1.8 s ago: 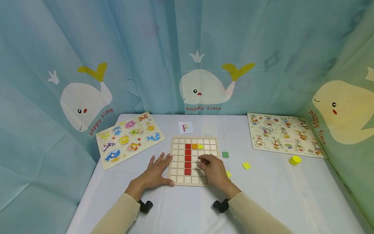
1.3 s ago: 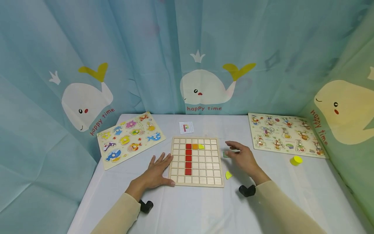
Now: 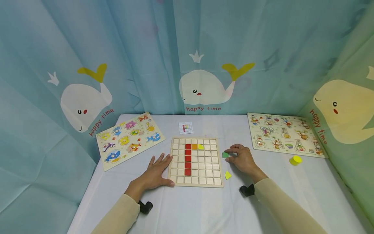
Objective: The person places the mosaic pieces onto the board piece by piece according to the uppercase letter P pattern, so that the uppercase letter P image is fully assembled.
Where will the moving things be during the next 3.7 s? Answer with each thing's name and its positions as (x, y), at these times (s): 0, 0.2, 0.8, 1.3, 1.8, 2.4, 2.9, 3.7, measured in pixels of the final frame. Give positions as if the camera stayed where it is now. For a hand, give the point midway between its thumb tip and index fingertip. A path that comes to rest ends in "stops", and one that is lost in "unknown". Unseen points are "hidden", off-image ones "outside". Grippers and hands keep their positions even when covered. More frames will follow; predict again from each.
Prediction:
green square tile: (226, 155) (225, 155) (227, 151) (228, 147) (219, 145) (205, 145) (201, 149) (196, 156)
right hand: (234, 155) (234, 155) (235, 150) (236, 147) (227, 145) (213, 146) (209, 149) (204, 157)

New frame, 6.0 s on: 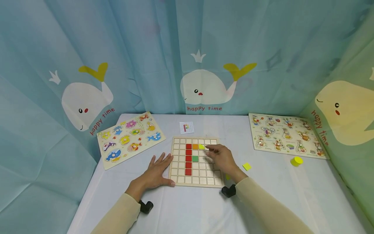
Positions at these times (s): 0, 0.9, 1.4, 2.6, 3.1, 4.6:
yellow quarter-circle tile: (228, 177) (228, 177) (228, 174) (228, 169) (231, 166) (228, 164)
right hand: (213, 150) (235, 159) (233, 173) (235, 170) (239, 165) (235, 165)

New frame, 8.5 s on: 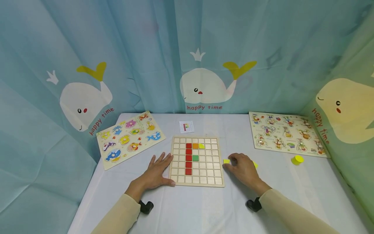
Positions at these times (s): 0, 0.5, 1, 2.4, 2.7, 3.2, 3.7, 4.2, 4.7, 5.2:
yellow quarter-circle tile: (227, 162) (228, 161) (228, 160) (217, 152) (207, 154) (203, 157) stops
right hand: (234, 162) (235, 162) (235, 162) (224, 154) (214, 156) (210, 158) (209, 159) (209, 160) (209, 158) (212, 155)

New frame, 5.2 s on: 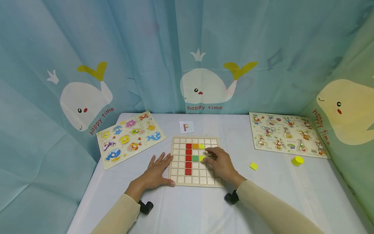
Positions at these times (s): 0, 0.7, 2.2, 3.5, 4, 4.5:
yellow square tile: (254, 166) hidden (253, 166) (224, 146) (205, 147) (202, 151)
right hand: (212, 155) (250, 155) (263, 167) (233, 147) (214, 148) (211, 151)

